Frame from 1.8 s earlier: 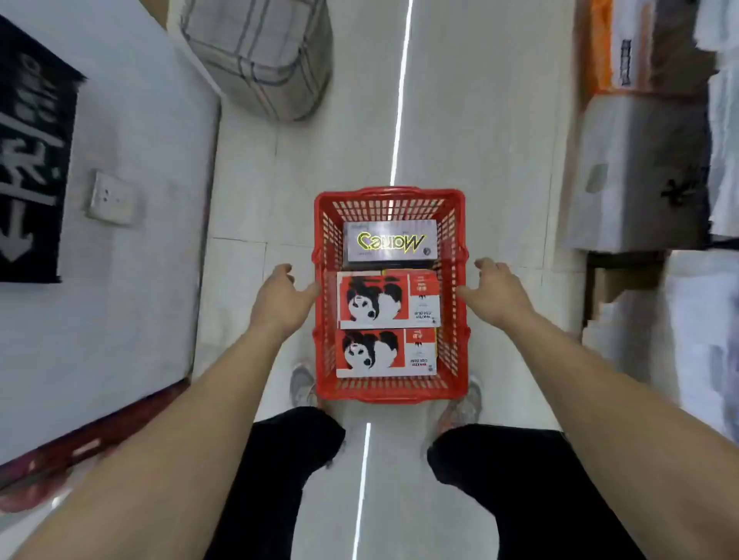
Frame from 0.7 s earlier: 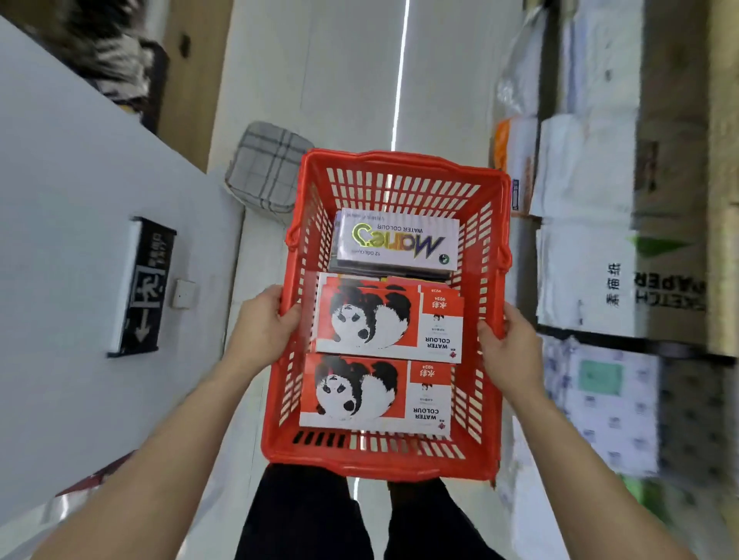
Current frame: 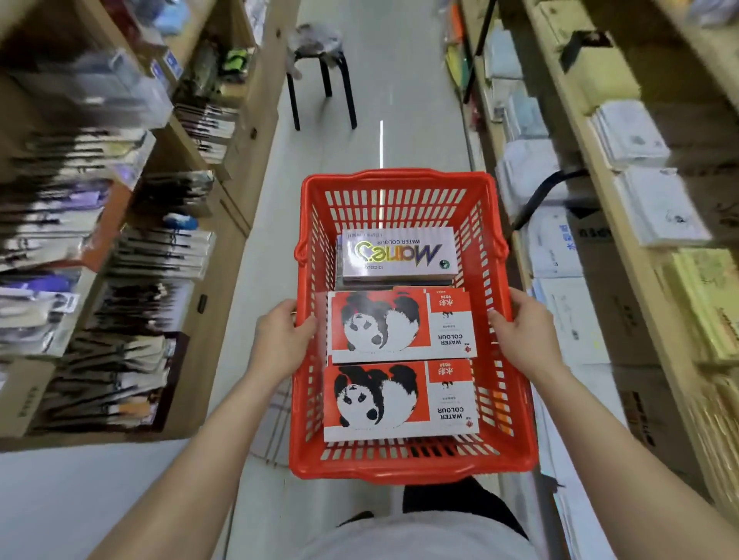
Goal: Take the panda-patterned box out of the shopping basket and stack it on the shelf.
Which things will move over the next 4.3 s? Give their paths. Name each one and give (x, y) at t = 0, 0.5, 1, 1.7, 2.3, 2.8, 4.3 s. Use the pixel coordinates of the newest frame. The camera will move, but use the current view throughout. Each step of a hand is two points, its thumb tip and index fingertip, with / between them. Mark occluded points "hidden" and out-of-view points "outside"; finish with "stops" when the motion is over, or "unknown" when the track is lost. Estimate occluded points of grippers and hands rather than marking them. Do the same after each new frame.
red shopping basket: (409, 326) (376, 118) (327, 9) outside (309, 3) (310, 5) outside
stack of panda-patterned watercolour boxes: (401, 324) (370, 103) outside outside outside (306, 1) outside
stack of panda-patterned watercolour boxes: (401, 400) (374, 124) outside outside outside (307, 4) (306, 4)
stack of Marie's watercolour boxes: (398, 254) (359, 41) outside outside outside outside outside
left hand: (312, 312)/(314, 311) (307, 109)/(307, 108) outside outside outside (277, 1)/(274, 1) outside
right hand: (492, 308)/(490, 295) (425, 85)/(426, 82) outside outside outside outside/(311, 3) outside

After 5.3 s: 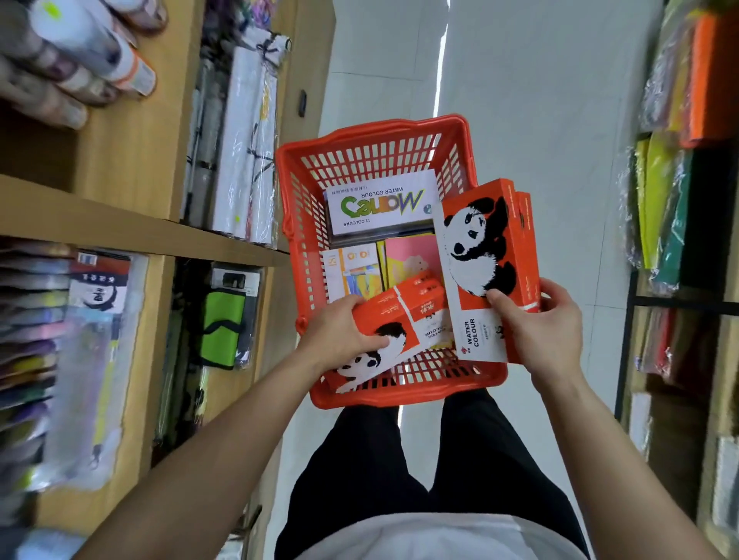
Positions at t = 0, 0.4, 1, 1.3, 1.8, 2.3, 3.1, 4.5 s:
stack of panda-patterned watercolour boxes: (487, 271) (456, 237) outside hidden hidden hidden hidden hidden
stack of panda-patterned watercolour boxes: (390, 331) (332, 310) outside hidden outside hidden hidden hidden
left hand: (391, 341)/(366, 303) (326, 328)/(290, 314) unknown
right hand: (493, 290)/(520, 281) (470, 267)/(499, 243) outside unknown

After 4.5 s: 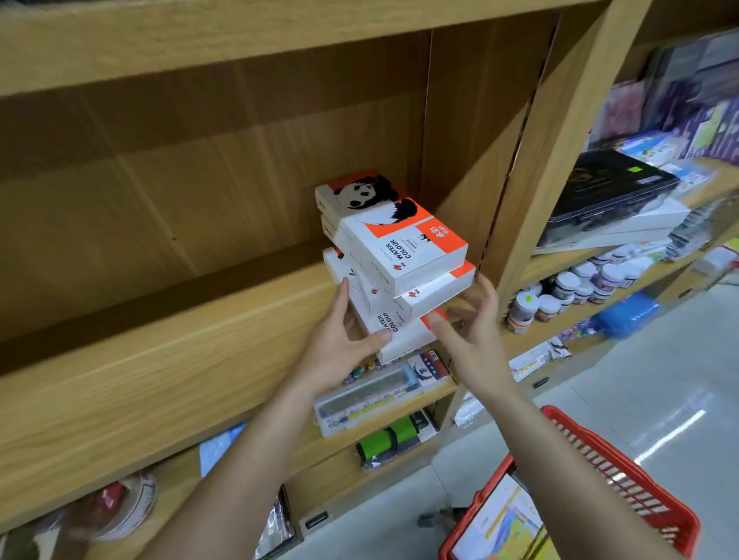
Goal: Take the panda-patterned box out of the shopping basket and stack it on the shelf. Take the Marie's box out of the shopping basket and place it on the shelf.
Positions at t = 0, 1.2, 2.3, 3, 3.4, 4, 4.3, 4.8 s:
stack of panda-patterned watercolour boxes: (381, 289) (416, 238) (415, 237) (412, 238) (412, 238) hidden hidden hidden
stack of panda-patterned watercolour boxes: (393, 237) (424, 202) (423, 196) (419, 201) (419, 201) hidden hidden hidden
stack of Marie's watercolour boxes: hidden hidden (589, 499) (589, 499) (589, 499) (589, 499) (575, 485) (564, 482)
left hand: (392, 337)/(351, 276) (420, 279)/(390, 223) (421, 289)/(389, 229) (420, 323)/(421, 296) (528, 510)/(522, 487) (528, 473)/(533, 457) (519, 475)/(527, 445) (522, 467)/(525, 428)
right hand: (427, 313)/(462, 268) (449, 272)/(484, 240) (422, 290)/(462, 278) (462, 345)/(495, 327) (610, 559)/(632, 552) (588, 527)/(607, 522) (579, 499)/(618, 510) (566, 489)/(612, 509)

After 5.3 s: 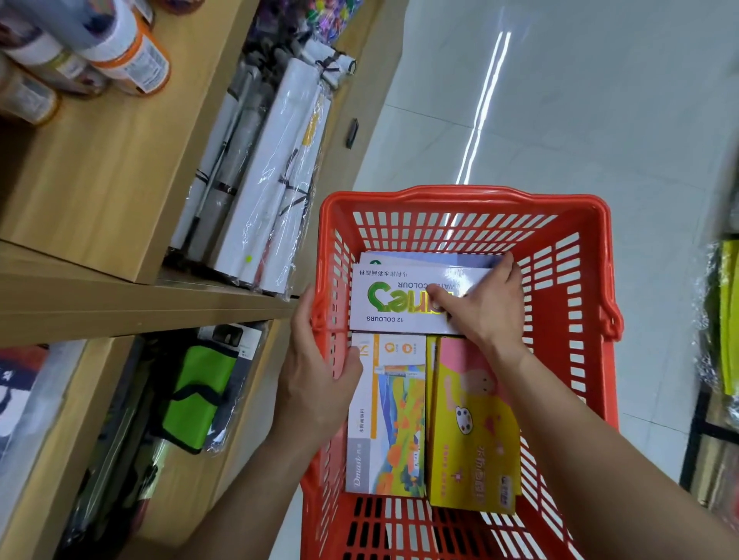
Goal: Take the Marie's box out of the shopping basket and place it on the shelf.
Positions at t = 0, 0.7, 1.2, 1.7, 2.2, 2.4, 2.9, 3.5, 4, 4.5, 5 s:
stack of Marie's watercolour boxes: (423, 297) (425, 295) (425, 296) (426, 296) (430, 295) (430, 296) (433, 293) (435, 295) (448, 306) (584, 507) (482, 441)
left hand: (351, 349)/(311, 288) (351, 350)/(313, 290) (353, 351)/(316, 291) (357, 350)/(316, 288) (365, 355)/(320, 292) (360, 352)/(319, 293) (356, 351)/(316, 293) (354, 351)/(314, 295) (358, 348)/(311, 293) (379, 374)/(335, 305) (463, 440)/(442, 308)
right hand: (428, 286)/(507, 258) (439, 297)/(484, 281) (440, 291)/(486, 269) (444, 284)/(491, 265) (457, 285)/(504, 266) (459, 287)/(506, 267) (460, 288)/(481, 273) (462, 286)/(482, 259) (448, 307)/(495, 254) (567, 436)/(620, 322) (510, 440)/(518, 299)

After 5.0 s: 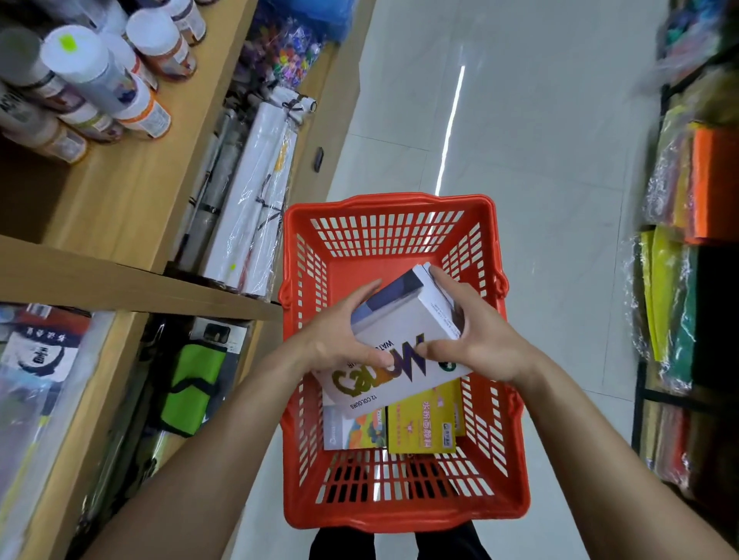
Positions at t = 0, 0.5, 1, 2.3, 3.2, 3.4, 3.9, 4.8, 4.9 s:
stack of Marie's watercolour boxes: (393, 346) (393, 334) (385, 325) hidden hidden hidden hidden hidden hidden
left hand: (393, 364)/(381, 280) (401, 336)/(382, 280) (375, 311)/(370, 284) unknown
right hand: (417, 351)/(427, 265) (442, 310)/(471, 259) (378, 323)/(402, 297) unknown

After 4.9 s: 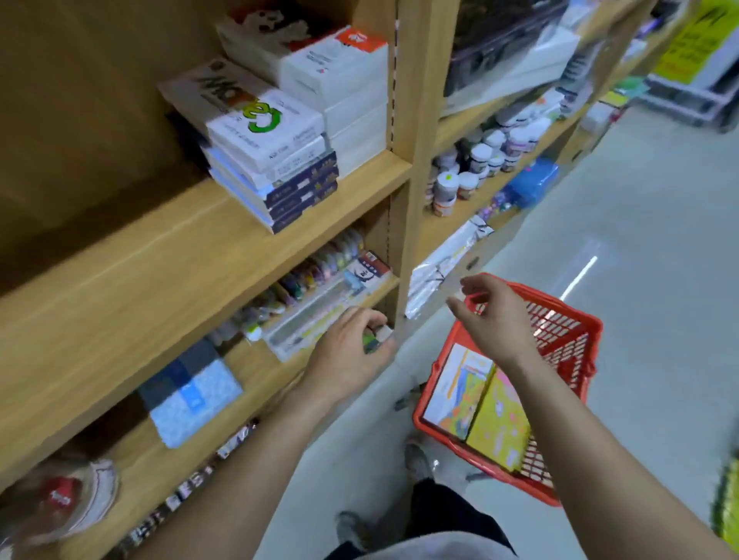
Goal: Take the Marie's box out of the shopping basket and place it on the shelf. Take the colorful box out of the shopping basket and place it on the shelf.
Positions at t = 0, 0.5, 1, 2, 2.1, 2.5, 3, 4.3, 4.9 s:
stack of colorful landscape-print boxes: (458, 390) (458, 390) (452, 392) (460, 383) (467, 377) (523, 355) (501, 298) (114, 255) (139, 183)
left hand: (390, 340)/(384, 323) (453, 349)/(438, 331) (443, 345)/(450, 330) (444, 346)/(444, 349) (444, 346)/(442, 354) (513, 371)/(492, 327) (488, 302)/(454, 277) (186, 331)/(112, 261) (214, 253)/(108, 199)
right hand: (449, 300)/(459, 288) (506, 359)/(516, 350) (460, 355)/(471, 350) (460, 367)/(467, 348) (469, 365)/(474, 341) (537, 338)/(530, 309) (502, 324)/(502, 284) (203, 314)/(215, 242) (261, 241)/(268, 226)

